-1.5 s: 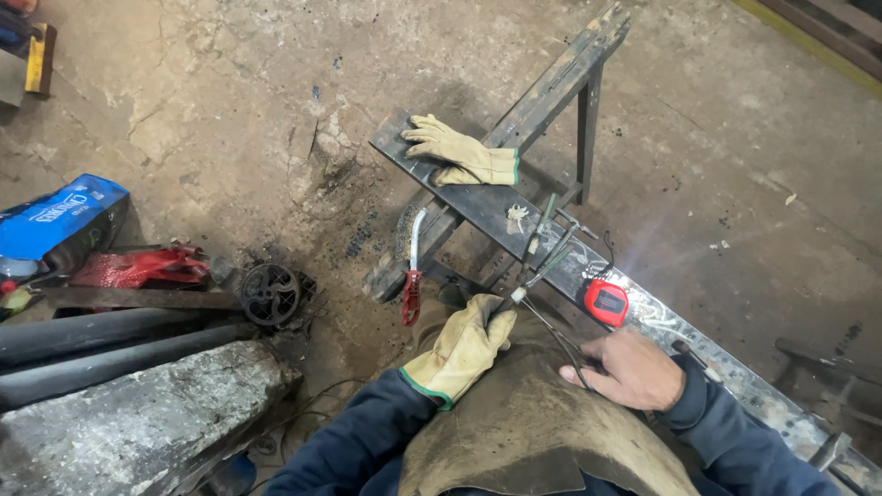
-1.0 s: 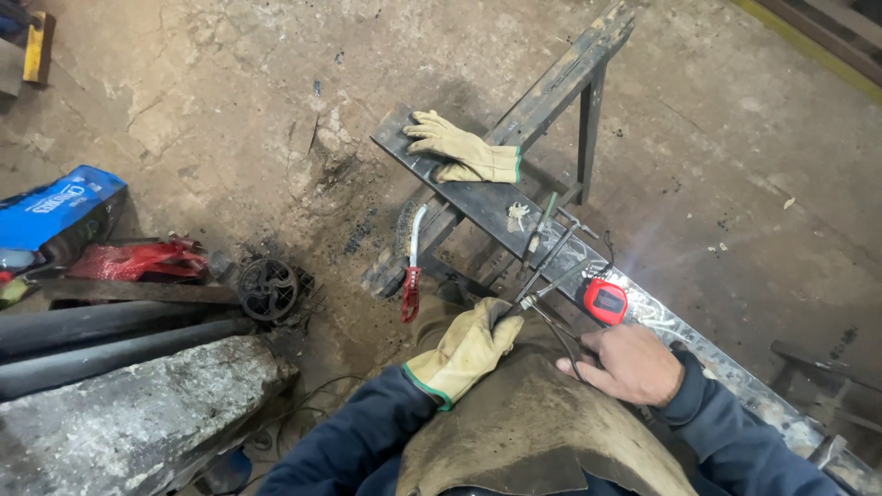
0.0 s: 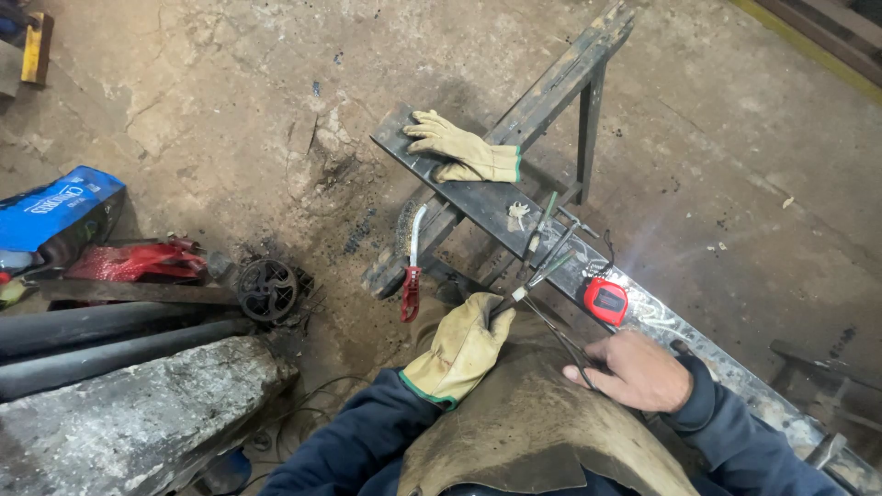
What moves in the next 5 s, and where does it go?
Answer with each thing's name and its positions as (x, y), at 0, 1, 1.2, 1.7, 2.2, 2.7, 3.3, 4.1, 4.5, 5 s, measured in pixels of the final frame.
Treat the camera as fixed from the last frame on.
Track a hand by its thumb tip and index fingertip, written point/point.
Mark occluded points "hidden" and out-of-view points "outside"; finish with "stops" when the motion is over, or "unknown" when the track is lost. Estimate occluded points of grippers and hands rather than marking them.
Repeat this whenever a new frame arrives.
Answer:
thin tube with green end, white-wrapped joint and dark grip: (524, 291) (538, 299) (526, 287) (525, 292) (523, 291) (521, 296) (525, 295) (416, 241) (450, 245) (478, 267)
dark metal scissors: (562, 335) (578, 340) (571, 331) (567, 337) (564, 339) (561, 346) (589, 285) (505, 222) (471, 196) (471, 196)
left hand: (509, 315)/(497, 300) (520, 326)/(517, 323) (512, 313)/(506, 305) (509, 314)/(498, 308) (509, 315)/(497, 310) (510, 318)/(496, 316) (509, 320)/(498, 310) (408, 267)/(397, 258) (439, 266)/(427, 264) (469, 282)/(456, 283)
right hand: (571, 372)/(600, 374) (575, 356)/(600, 377) (589, 363)/(613, 387) (583, 368)/(614, 391) (574, 364)/(604, 391) (564, 370)/(596, 388) (576, 332)/(590, 344) (500, 185)/(506, 187) (459, 254)/(456, 233) (490, 272)/(487, 262)

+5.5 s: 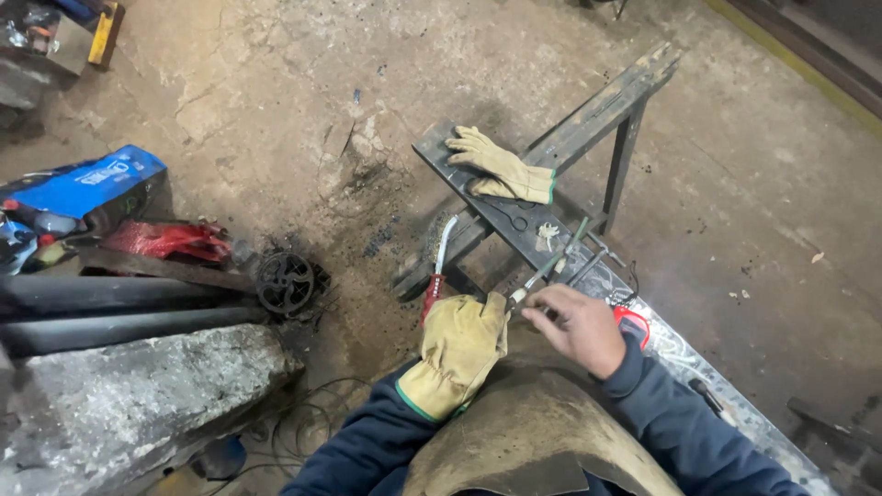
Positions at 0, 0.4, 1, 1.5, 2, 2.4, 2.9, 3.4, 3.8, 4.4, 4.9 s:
thin tube with green end, white-wrapped joint and dark grip: (522, 292) (528, 300) (529, 300) (530, 296) (541, 307) (540, 303) (539, 310) (512, 294) (447, 279) (424, 241) (490, 262)
dark metal scissors: (503, 212) (503, 212) (503, 212) (503, 212) (503, 212) (503, 212) (503, 212) (503, 212) (491, 207) (482, 252) (507, 304)
left hand: (502, 313)/(493, 300) (511, 320)/(506, 304) (511, 336)/(508, 302) (510, 319)/(506, 301) (531, 335)/(528, 311) (531, 319)/(534, 316) (455, 360)/(526, 340) (507, 306)/(512, 320) (452, 294)/(463, 300) (438, 254)/(445, 250) (497, 280)/(497, 278)
right hand: (528, 315)/(535, 308) (535, 317)/(535, 297) (535, 311)/(536, 302) (536, 331)/(551, 329) (557, 311)/(555, 276) (554, 314)/(554, 292) (549, 320)/(544, 298) (527, 298)/(524, 279) (498, 224)/(509, 213) (501, 266)/(506, 263) (533, 306)/(545, 306)

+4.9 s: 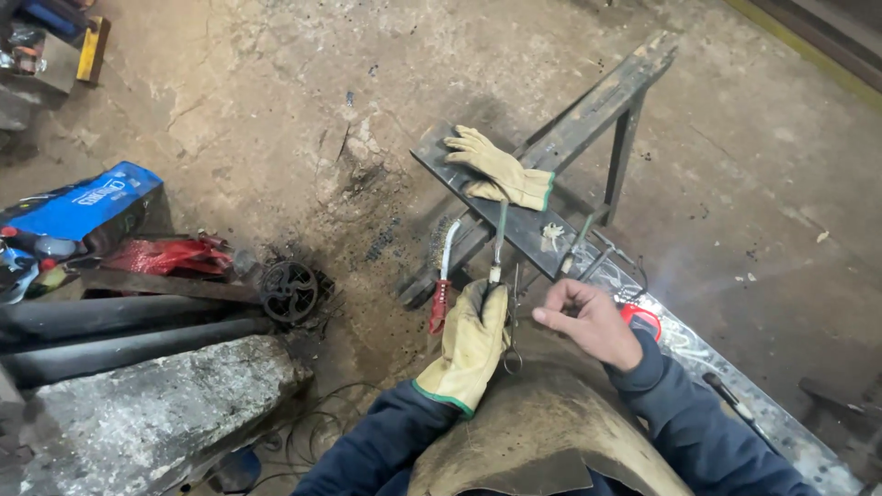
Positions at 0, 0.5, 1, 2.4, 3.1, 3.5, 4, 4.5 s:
thin tube with green end, white-wrapped joint and dark grip: (495, 271) (521, 285) (522, 290) (529, 304) (532, 307) (535, 310) stops
dark metal scissors: (514, 317) (543, 321) (578, 345) (563, 348) (567, 351) (571, 353) stops
left hand: (503, 291)/(502, 287) (526, 308)/(522, 303) (522, 311)/(520, 307) (526, 322)/(515, 314) (530, 325)/(518, 316) (531, 328)/(521, 321) stops
right hand: (540, 314)/(551, 313) (552, 312)/(545, 310) (568, 323)/(560, 313) (544, 327)/(552, 331) (548, 327)/(555, 332) stops

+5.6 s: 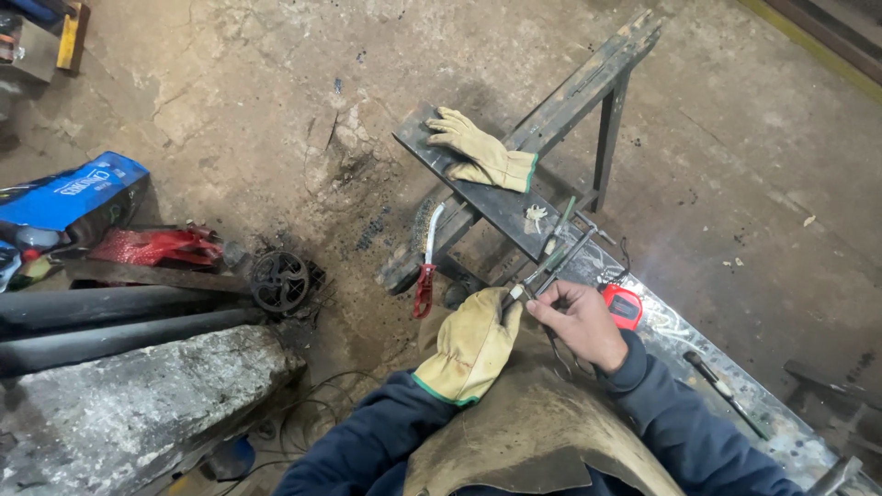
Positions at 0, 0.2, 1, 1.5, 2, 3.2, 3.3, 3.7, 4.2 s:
thin tube with green end, white-wrapped joint and dark grip: (518, 289) (520, 281) (511, 266) (509, 258) (509, 260) (514, 281) (518, 292) (518, 334) (527, 352)
dark metal scissors: (551, 331) (541, 324) (558, 296) (549, 284) (553, 283) (546, 287) (546, 291) (550, 310) (555, 331)
left hand: (518, 307)/(511, 300) (519, 301)/(509, 290) (510, 284)/(498, 268) (507, 275)/(497, 262) (511, 278)/(505, 270) (507, 296)/(496, 287) (509, 304)/(499, 295) (512, 345)/(500, 331) (517, 363)/(507, 348)
right hand: (532, 307)/(538, 312) (527, 300)/(532, 308) (539, 270)/(541, 272) (521, 262)/(519, 268) (532, 257)/(527, 262) (528, 290)/(529, 271) (536, 297)/(526, 278) (542, 336)/(533, 326) (539, 346)/(536, 341)

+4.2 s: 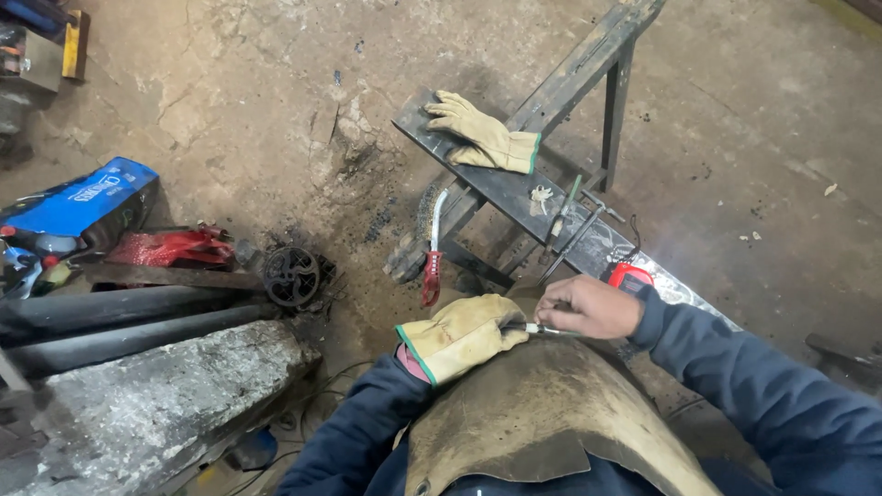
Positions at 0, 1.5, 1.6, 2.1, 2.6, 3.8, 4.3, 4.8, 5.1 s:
thin tube with green end, white-wrapped joint and dark grip: (535, 328) (512, 270) (513, 272) (522, 272) (518, 273) (522, 313) (510, 297) (516, 275) (524, 277)
dark metal scissors: (562, 306) (562, 272) (562, 272) (566, 274) (572, 290) hidden (601, 283) (567, 311) (556, 302)
left hand: (524, 339)/(514, 325) (503, 282)/(510, 288) (507, 288)/(515, 292) (523, 299)/(519, 285) (521, 296)/(511, 281) (505, 320)/(504, 308) (493, 311)/(493, 294) (506, 292)/(499, 283) (514, 294)/(504, 285)
right hand: (546, 321)/(543, 317) (525, 275)/(523, 274) (525, 271)/(522, 274) (530, 279)/(525, 273) (536, 268)/(532, 278) (555, 325)/(533, 303) (587, 250)/(575, 266) (557, 298)/(549, 300) (539, 299)/(545, 293)

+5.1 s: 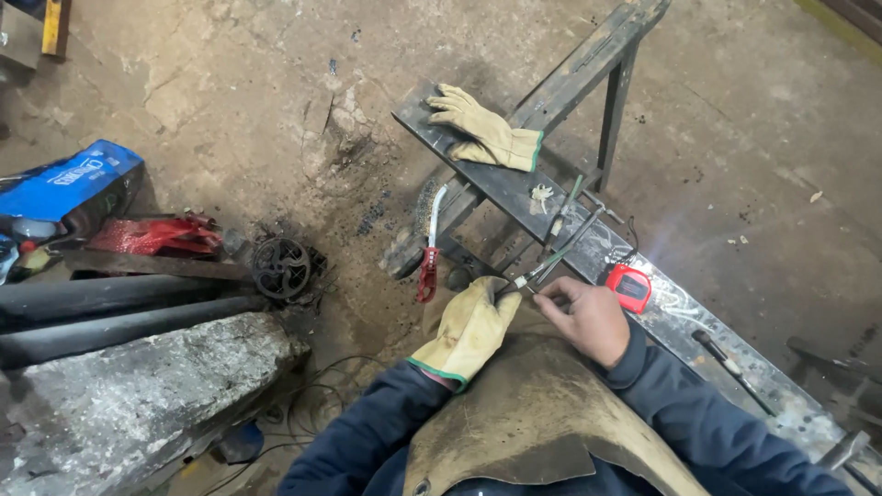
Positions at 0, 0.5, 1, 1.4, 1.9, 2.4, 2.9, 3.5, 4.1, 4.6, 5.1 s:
thin tube with green end, white-wrapped joint and dark grip: (524, 280) (522, 283) (520, 286) (522, 291) (523, 293) (520, 284) (526, 297) (543, 330) (547, 333) (540, 321) (524, 273)
dark metal scissors: (555, 306) (553, 305) (549, 305) (551, 313) (552, 312) (573, 294) (569, 296) (566, 298) (575, 311) (574, 313) (560, 279)
left hand: (514, 297)/(503, 287) (515, 295)/(512, 296) (511, 303)/(507, 299) (514, 302)/(514, 303) (506, 318)/(509, 311) (515, 306)/(502, 300) (520, 311)/(509, 306) (514, 339)/(520, 320) (523, 349)/(525, 329) (525, 337)/(520, 319) (504, 298)/(509, 297)
right hand: (538, 303)/(544, 296) (533, 301)/(544, 298) (532, 304)/(542, 301) (530, 308)/(542, 304) (531, 309)/(542, 303) (554, 286)/(561, 283) (549, 303)/(531, 285) (547, 318)/(548, 319) (558, 328)/(548, 332) (548, 317)/(543, 324) (530, 289)/(526, 276)

